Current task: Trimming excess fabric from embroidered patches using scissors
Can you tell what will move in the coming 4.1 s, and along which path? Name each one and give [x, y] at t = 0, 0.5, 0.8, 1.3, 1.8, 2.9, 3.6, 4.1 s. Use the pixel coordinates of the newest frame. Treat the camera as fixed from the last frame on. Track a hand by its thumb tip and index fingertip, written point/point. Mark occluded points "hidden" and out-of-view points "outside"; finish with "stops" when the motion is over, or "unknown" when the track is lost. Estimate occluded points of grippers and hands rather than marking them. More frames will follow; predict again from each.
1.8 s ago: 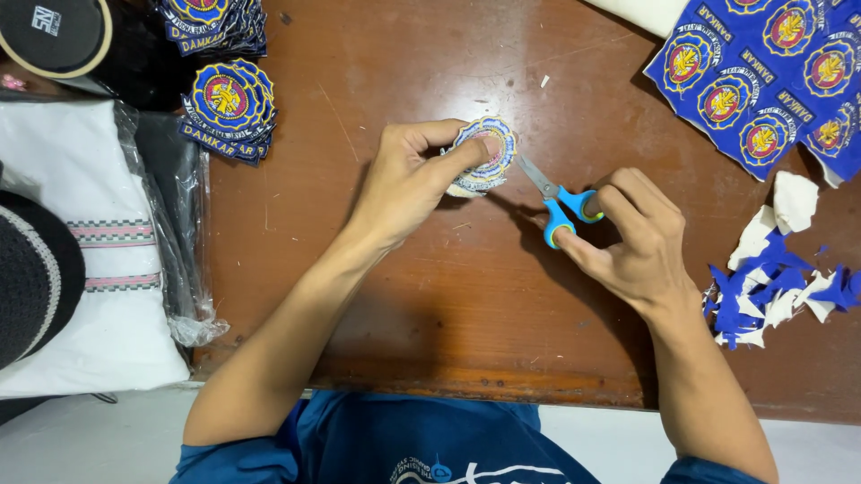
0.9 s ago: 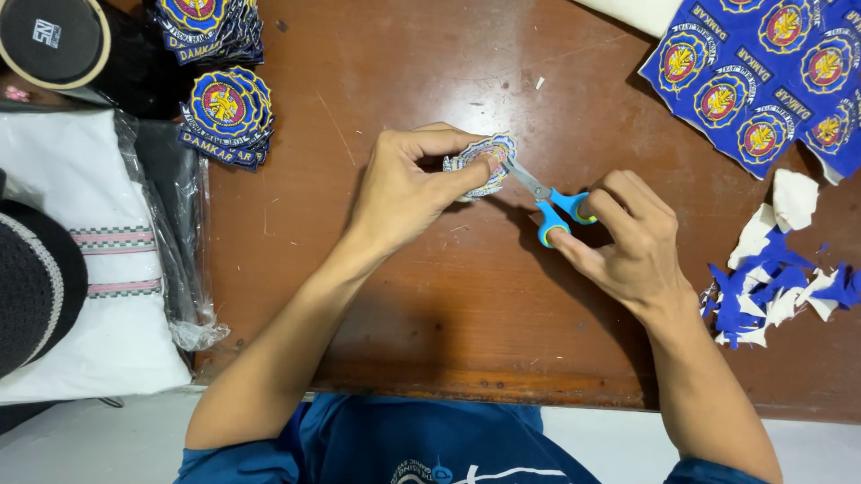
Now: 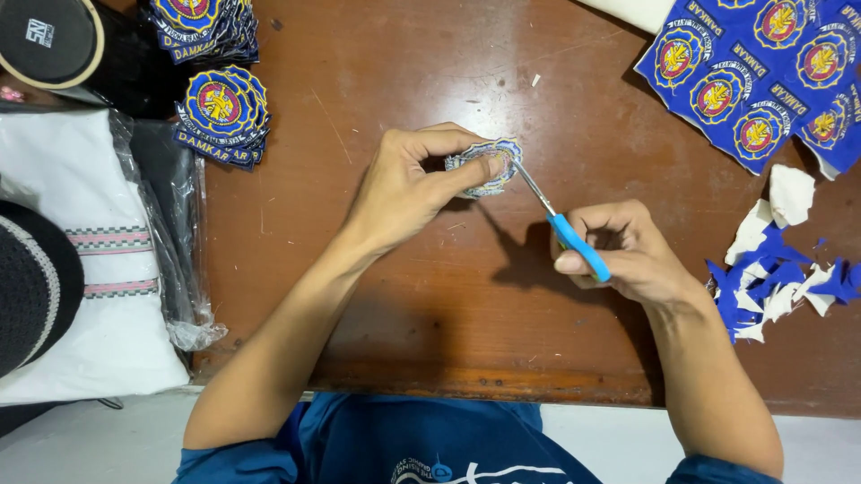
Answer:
left hand: [502, 172]/[513, 157] [505, 162]/[509, 152] [503, 157]/[506, 147] [506, 159]/[510, 150] [504, 161]/[503, 128] [504, 167]/[515, 147] stops
right hand: [555, 263]/[586, 268] [601, 236]/[577, 279] [588, 245]/[561, 276] [557, 270]/[543, 266] [541, 272]/[567, 250] [591, 283]/[561, 287] [595, 278]/[575, 291] [592, 269]/[571, 286]

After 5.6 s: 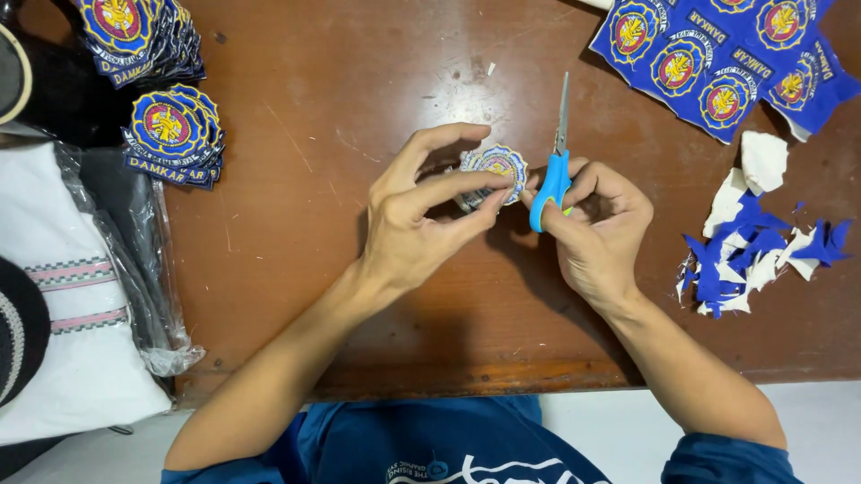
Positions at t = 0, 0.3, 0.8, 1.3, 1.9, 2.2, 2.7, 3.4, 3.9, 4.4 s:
blue-handled scissors: [558, 159] [552, 161] [546, 163] [554, 154] [523, 187] [516, 183] [516, 181] [508, 187] stops
single embroidered patch: [492, 176] [494, 176] [487, 184] [485, 189] [441, 184] [433, 182] [430, 183] stops
left hand: [504, 194]/[505, 176] [502, 195]/[506, 190] [499, 187]/[496, 187] [501, 193]/[500, 153] [455, 169]/[454, 146] [445, 164]/[447, 143] [442, 162]/[444, 147] [441, 167]/[440, 154] [440, 158]/[436, 147] [440, 156]/[436, 145]
right hand: [526, 197]/[557, 212] [529, 201]/[555, 214] [528, 203]/[553, 216] [525, 195]/[557, 209] [514, 216]/[564, 203] [519, 203]/[568, 197] [521, 202]/[568, 196] [509, 210]/[557, 204] [498, 212]/[544, 211] [505, 209]/[546, 208]

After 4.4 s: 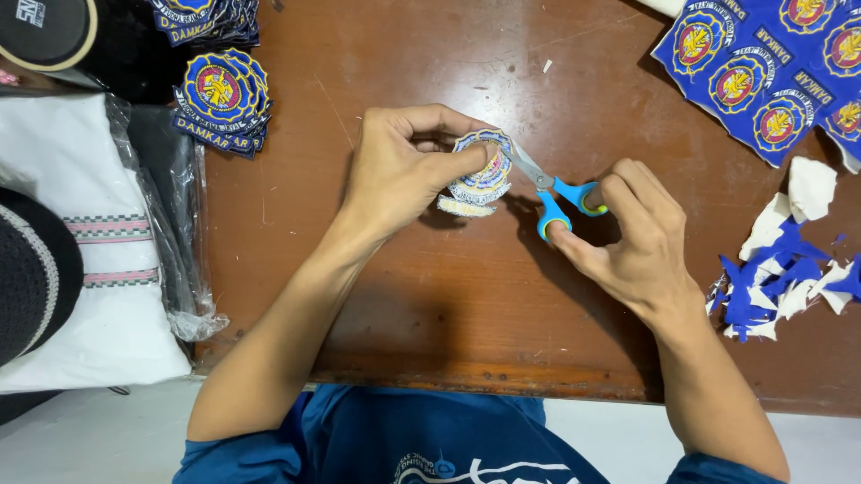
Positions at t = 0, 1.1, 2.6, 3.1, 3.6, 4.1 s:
right hand: [549, 211]/[592, 215] [532, 225]/[575, 227] [559, 201]/[586, 218] [563, 202]/[595, 211] [543, 216]/[581, 213] [544, 216]/[583, 217]

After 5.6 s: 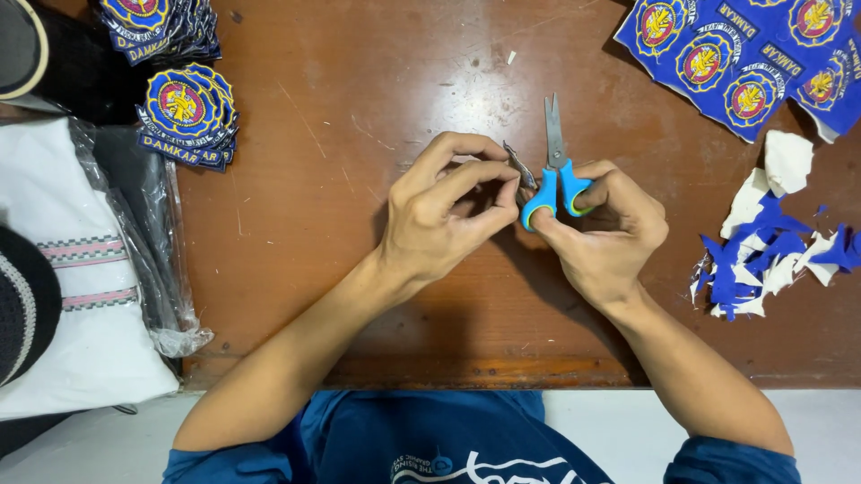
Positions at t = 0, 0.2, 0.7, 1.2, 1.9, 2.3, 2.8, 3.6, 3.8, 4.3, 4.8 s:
blue-handled scissors: [557, 167] [560, 165] [555, 169] [564, 164] [551, 171] [540, 205] [524, 214] [531, 215] [531, 216] [528, 215] [569, 160]
single embroidered patch: [519, 171] [522, 170] [517, 173] [518, 183] [504, 179] [468, 138] [467, 140] [461, 135] [459, 134] [459, 136] [513, 179]
left hand: [515, 182]/[512, 178] [519, 179]/[516, 172] [508, 184]/[506, 175] [514, 186]/[507, 168] [516, 191]/[508, 178] [470, 141]/[461, 131] [466, 148]/[460, 148] [462, 148]/[463, 163] [459, 148]/[463, 166] [459, 148]/[460, 160] [507, 188]/[500, 173]
right hand: [538, 198]/[579, 215] [540, 196]/[582, 213] [534, 203]/[576, 218] [545, 198]/[580, 212] [534, 205]/[575, 217] [526, 262]/[543, 259] [536, 265]/[547, 265] [548, 262]/[558, 267] [548, 263]/[564, 266] [540, 266]/[559, 267] [543, 201]/[577, 214]

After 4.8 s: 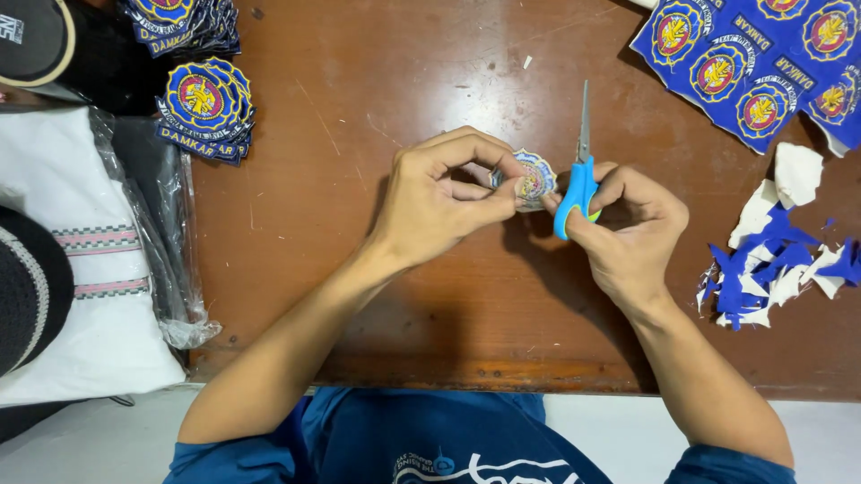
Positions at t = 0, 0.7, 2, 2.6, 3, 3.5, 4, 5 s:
blue-handled scissors: [583, 164] [589, 157] [596, 150] [595, 160] [597, 155] [594, 157] [539, 198] [547, 194]
single embroidered patch: [527, 180] [527, 176] [537, 170] [542, 157] [539, 160] [517, 138] [507, 117] [507, 110]
left hand: [523, 189]/[517, 174] [509, 159]/[510, 143] [527, 180]/[517, 153] [524, 180]/[529, 179] [522, 183]/[521, 171] [507, 163]/[499, 145] [493, 141]/[491, 129] [492, 129]/[493, 120]
right hand: [555, 203]/[589, 218] [565, 197]/[596, 212] [561, 191]/[601, 216] [554, 194]/[593, 224] [556, 191]/[598, 221] [551, 204]/[585, 219] [553, 239]/[546, 267] [563, 232]/[555, 263]

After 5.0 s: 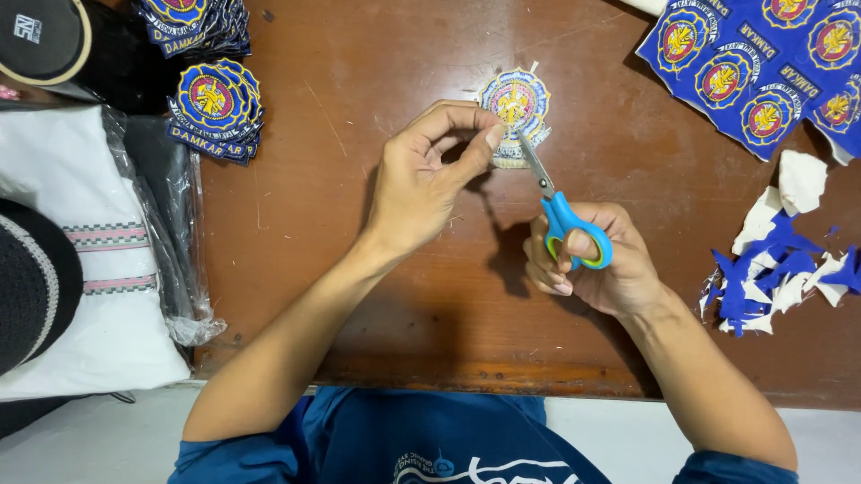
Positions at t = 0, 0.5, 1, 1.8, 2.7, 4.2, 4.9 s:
blue-handled scissors: [553, 199] [548, 197] [608, 163] [611, 147] [540, 223] [520, 219] [553, 169]
single embroidered patch: [514, 116] [517, 105] [545, 140] [572, 140] [524, 180] [525, 179] [518, 196]
left hand: [499, 134]/[501, 125] [494, 125]/[503, 119] [523, 154]/[531, 143] [520, 158]/[531, 150] [487, 133]/[490, 138] [488, 133]/[491, 140] [500, 143]/[504, 148]
right hand: [569, 237]/[560, 268] [564, 235]/[552, 266] [563, 199]/[597, 223] [568, 177]/[604, 210] [530, 272]/[588, 276] [523, 254]/[573, 258] [548, 210]/[580, 219]

